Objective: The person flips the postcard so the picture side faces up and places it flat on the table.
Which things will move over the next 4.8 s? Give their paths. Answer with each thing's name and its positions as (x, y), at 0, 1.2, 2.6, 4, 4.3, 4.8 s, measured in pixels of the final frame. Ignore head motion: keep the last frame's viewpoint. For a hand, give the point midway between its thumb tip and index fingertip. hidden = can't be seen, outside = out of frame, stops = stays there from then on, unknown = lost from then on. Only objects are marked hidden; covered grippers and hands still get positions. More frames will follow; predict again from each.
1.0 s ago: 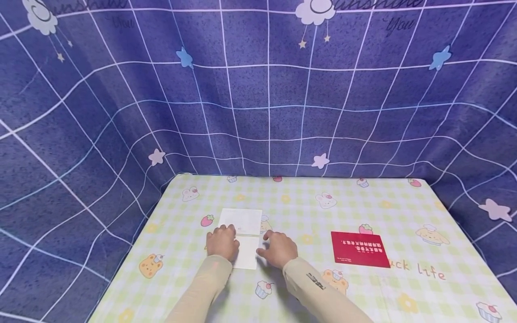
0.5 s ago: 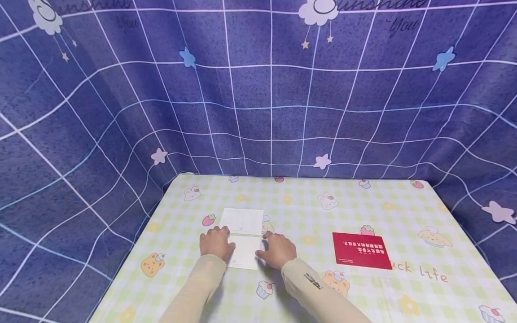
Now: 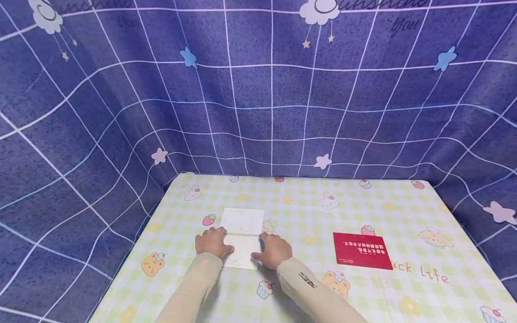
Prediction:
left hand: (223, 242) (221, 244) (219, 243) (213, 247) stops
right hand: (251, 247) (249, 252) (249, 252) (250, 259) stops

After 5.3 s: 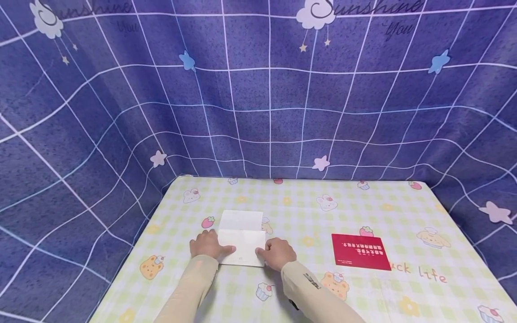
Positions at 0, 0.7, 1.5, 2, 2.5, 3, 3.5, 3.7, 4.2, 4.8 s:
blue postcard with white back: (242, 248) (248, 243) (257, 240) (264, 239) (271, 238) (281, 237) (287, 237) (290, 236) (294, 238) (301, 234)
left hand: (218, 243) (224, 239) (234, 236) (240, 233) (247, 233) (256, 235) (262, 235) (264, 235) (267, 236) (273, 234)
right hand: (257, 253) (263, 250) (273, 247) (280, 247) (288, 245) (298, 244) (306, 244) (308, 243) (311, 245) (322, 235)

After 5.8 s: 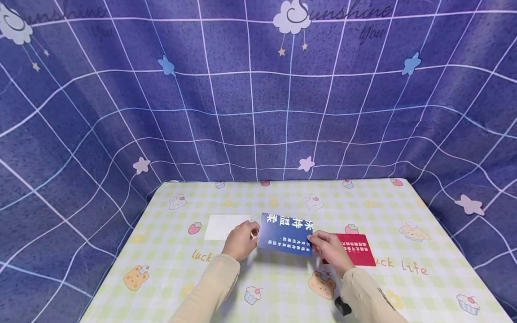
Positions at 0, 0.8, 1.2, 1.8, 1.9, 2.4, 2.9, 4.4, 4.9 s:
blue postcard with white back: (285, 234) (287, 237) (290, 240) (294, 253) (294, 256) (297, 265) (296, 267) stops
left hand: (252, 238) (259, 239) (261, 242) (265, 255) (266, 257) (267, 266) (267, 267) (266, 266) (268, 251)
right hand: (303, 239) (304, 240) (307, 242) (312, 255) (313, 258) (316, 267) (315, 271) (315, 268) (311, 252)

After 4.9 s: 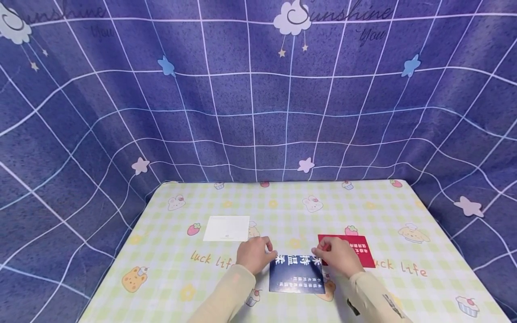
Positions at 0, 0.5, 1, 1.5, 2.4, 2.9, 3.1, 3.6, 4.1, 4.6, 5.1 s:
left hand: (267, 253) (260, 246) (250, 242) (241, 241) (227, 239) (217, 240) (214, 239) (205, 240) (205, 240) (202, 234) (206, 235)
right hand: (311, 253) (302, 246) (285, 245) (269, 246) (253, 243) (247, 242) (243, 242) (240, 240) (239, 236) stops

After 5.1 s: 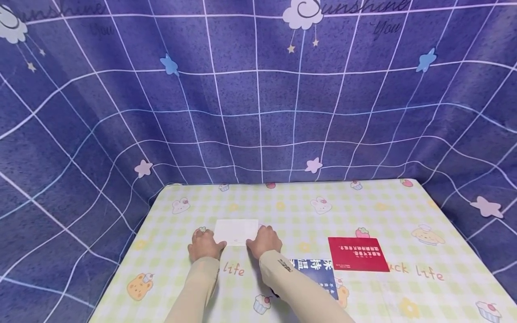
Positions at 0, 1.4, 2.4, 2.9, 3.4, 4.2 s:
red postcard with white back: (236, 232) (237, 235) (236, 234) (237, 234) (243, 229) (253, 221)
left hand: (212, 239) (214, 238) (213, 238) (214, 240) (219, 234) (230, 227)
right hand: (248, 240) (251, 240) (252, 242) (251, 241) (257, 234) (269, 228)

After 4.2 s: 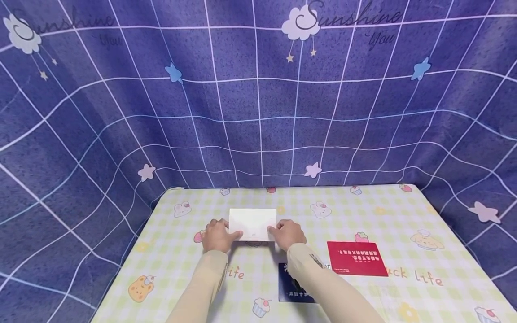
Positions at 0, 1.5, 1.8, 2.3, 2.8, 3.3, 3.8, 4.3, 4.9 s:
red postcard with white back: (253, 224) (282, 226) (287, 228) (295, 233) (302, 237) (303, 237) (304, 240) stops
left hand: (230, 230) (256, 234) (260, 235) (269, 240) (274, 243) (273, 240) (276, 238) stops
right hand: (269, 231) (297, 234) (303, 236) (313, 241) (319, 245) (326, 242) (321, 241) stops

